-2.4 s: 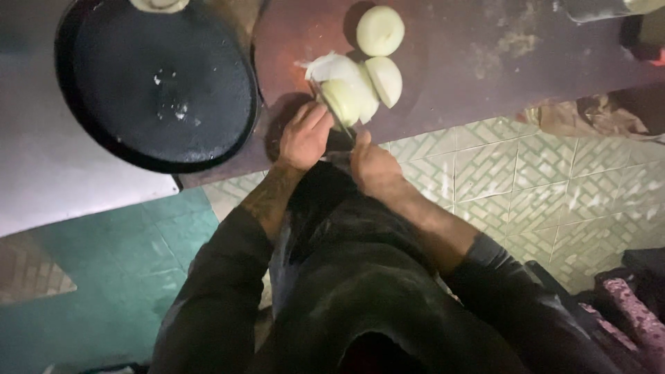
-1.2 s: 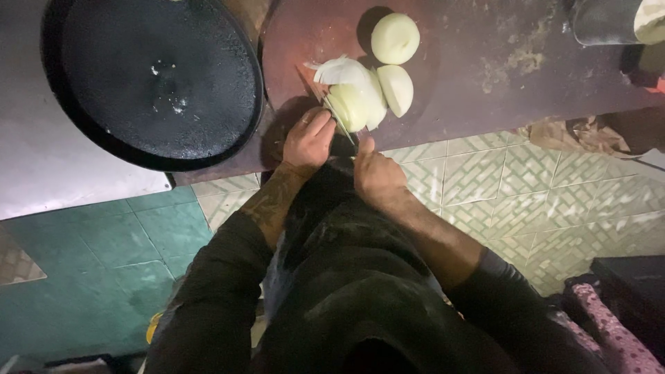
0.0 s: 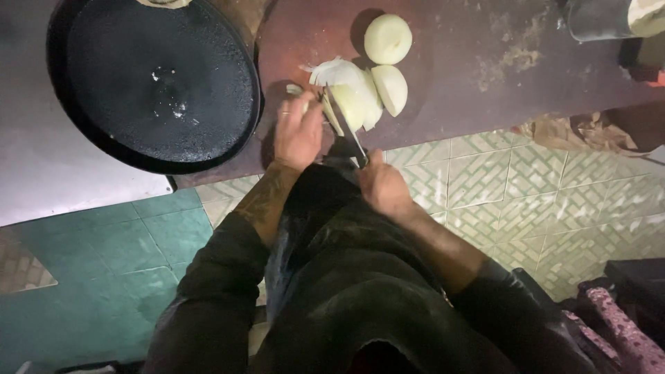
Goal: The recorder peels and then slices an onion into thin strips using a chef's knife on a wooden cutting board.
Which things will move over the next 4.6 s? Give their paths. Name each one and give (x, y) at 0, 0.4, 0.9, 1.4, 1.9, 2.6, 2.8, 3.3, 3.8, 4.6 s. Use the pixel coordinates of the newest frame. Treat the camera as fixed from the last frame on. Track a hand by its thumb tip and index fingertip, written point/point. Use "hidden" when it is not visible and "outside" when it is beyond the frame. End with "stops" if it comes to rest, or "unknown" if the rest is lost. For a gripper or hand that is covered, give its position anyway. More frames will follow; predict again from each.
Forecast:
chef's knife: (344, 127) (335, 119) (332, 118) (332, 114) (333, 112) (343, 121) (342, 122) (341, 121) (335, 117) hidden
onion half: (345, 102) (346, 101) (344, 102) (344, 100) (345, 98) (351, 97) (352, 98) (349, 99) (350, 100) (331, 77)
onion half: (391, 89) (391, 89) (391, 89) (391, 89) (391, 89) (391, 89) (391, 89) (391, 89) (391, 89) (404, 90)
left hand: (315, 114)/(314, 100) (331, 125)/(328, 111) (328, 127)/(326, 113) (330, 124)/(328, 104) (330, 122)/(329, 105) (331, 121)/(331, 109) (331, 118)/(330, 105) (328, 117)/(326, 105) (326, 117)/(325, 107) (393, 93)/(405, 72)
right hand: (359, 169)/(365, 164) (350, 160)/(368, 147) (352, 156)/(362, 129) (353, 155)/(367, 144) (351, 153)/(364, 136) (371, 163)/(377, 139) (366, 157)/(374, 143) (364, 154)/(370, 141) (354, 147)/(359, 132) (351, 147)/(364, 137)

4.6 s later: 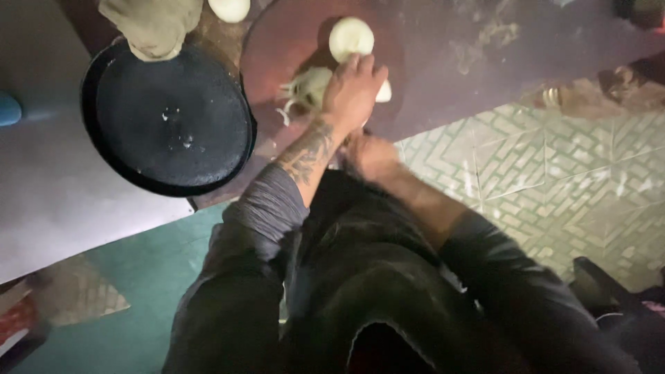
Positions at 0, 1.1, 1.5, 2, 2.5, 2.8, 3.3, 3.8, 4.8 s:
chef's knife: hidden (349, 126) (339, 118) (329, 108) (332, 108) (334, 115) (334, 121) (321, 111) (328, 118)
onion half: (313, 89) (369, 79) stops
onion half: (380, 89) (326, 125) (326, 121) (325, 119) (327, 110) (328, 112) (321, 114) (324, 114) (324, 108)
left hand: (371, 94)/(379, 72) (328, 143)/(324, 109) (327, 140)/(328, 112) (325, 140)/(326, 112) (328, 137)/(326, 115) (325, 138)/(324, 115) (323, 139)/(323, 120) (327, 141)/(326, 124) (326, 136)/(321, 120)
right hand: (342, 151)/(355, 140) (363, 152)/(372, 145) (362, 138)/(366, 138) (357, 136)/(361, 132) (356, 135)/(361, 136) (356, 139)/(361, 134) (356, 140)/(359, 130) (352, 132)/(361, 144) (356, 146)/(362, 137)

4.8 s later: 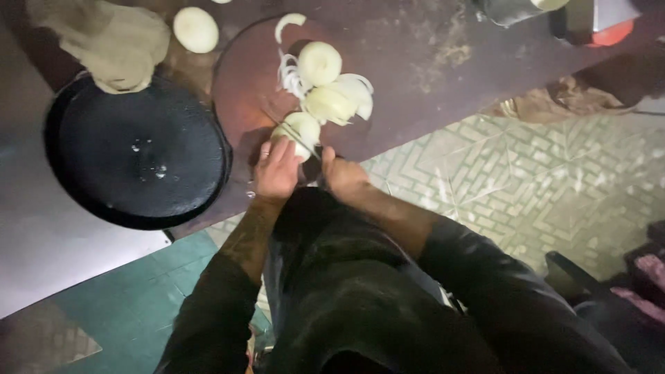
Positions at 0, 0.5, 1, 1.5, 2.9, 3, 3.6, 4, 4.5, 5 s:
chef's knife: (301, 142) (306, 160) (288, 132) (305, 153) (295, 143) (283, 140) (297, 145) (287, 145) (288, 152) (303, 163)
left hand: (301, 160)/(295, 145) (297, 166)/(296, 151) (295, 161)/(292, 146) (295, 165)/(293, 152) (287, 163)/(289, 149) (288, 164)/(288, 153) (291, 167)/(289, 155) (285, 161)/(284, 150) (283, 169)/(282, 154) (286, 171)/(285, 156)
right hand: (331, 167)/(336, 158) (331, 171)/(329, 158) (322, 158)/(326, 148) (330, 179)/(331, 159) (316, 165)/(320, 162) (313, 165)/(318, 159) (320, 176)/(327, 167) (313, 162)/(320, 163) (318, 178)/(321, 153) (328, 189)/(333, 162)

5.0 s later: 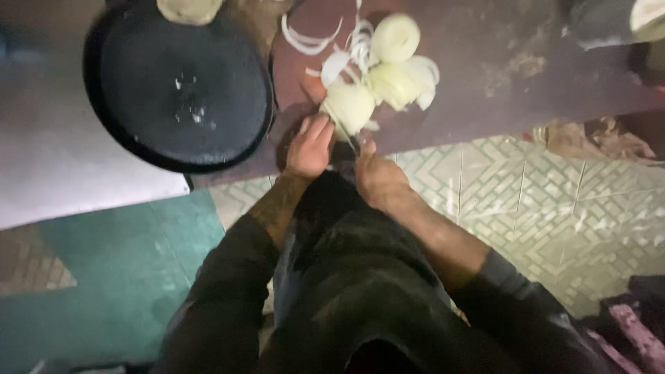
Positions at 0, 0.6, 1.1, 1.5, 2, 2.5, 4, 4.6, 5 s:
chef's knife: (342, 131) (336, 125) (332, 122) (338, 124) (341, 124) (330, 118) (336, 118) (344, 130) (327, 110)
right hand: (363, 163)/(373, 136) (358, 163)/(372, 138) (346, 151)/(361, 129) (354, 163)/(369, 137) (357, 160)/(372, 138) (354, 156)/(370, 137) (356, 154)/(370, 143) (355, 161)/(371, 147) (354, 143)/(360, 128)

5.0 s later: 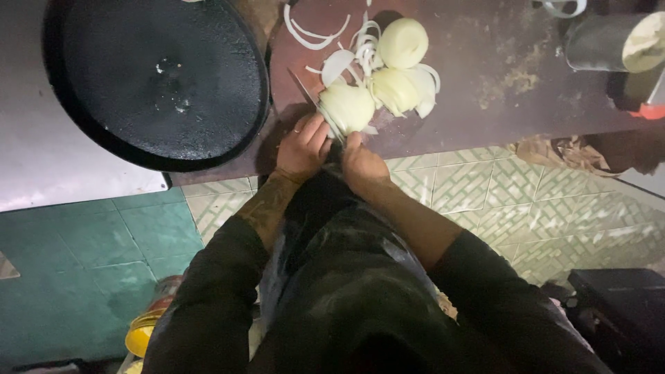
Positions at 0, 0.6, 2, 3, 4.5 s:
chef's knife: (325, 115) (335, 132) (321, 120) (333, 126) (410, 141)
right hand: (350, 151)/(358, 137) (352, 166)/(366, 142) (346, 154)/(357, 140) (349, 166)/(365, 139) (409, 185)/(424, 172)

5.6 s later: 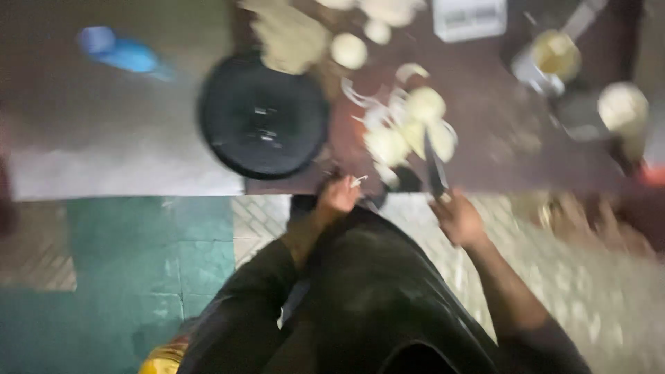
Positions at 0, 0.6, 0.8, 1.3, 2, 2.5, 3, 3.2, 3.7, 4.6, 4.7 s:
chef's knife: (434, 171) (402, 158) (399, 155) (389, 173) (498, 185) (494, 133) (492, 146) (492, 146) (492, 146) hidden hidden
whole peeled onion: (425, 105) (425, 105) (425, 105) (425, 105) (425, 105) (435, 104) (442, 85) (476, 134) outside outside outside
onion end scrap: (356, 182) (23, 98) hidden hidden hidden hidden hidden hidden hidden hidden hidden
left hand: (358, 192)/(354, 189) (22, 104)/(58, 99) outside (297, 168)/(303, 141) (397, 145)/(384, 107) (423, 114)/(434, 82) (447, 86)/(450, 72) (482, 112)/(489, 119) outside outside outside
right hand: (432, 203)/(444, 203) (408, 209)/(405, 193) (404, 190)/(400, 179) (389, 218)/(398, 200) (508, 207)/(524, 193) (499, 171)/(513, 158) (514, 258)/(519, 255) (543, 269)/(549, 260) outside outside outside

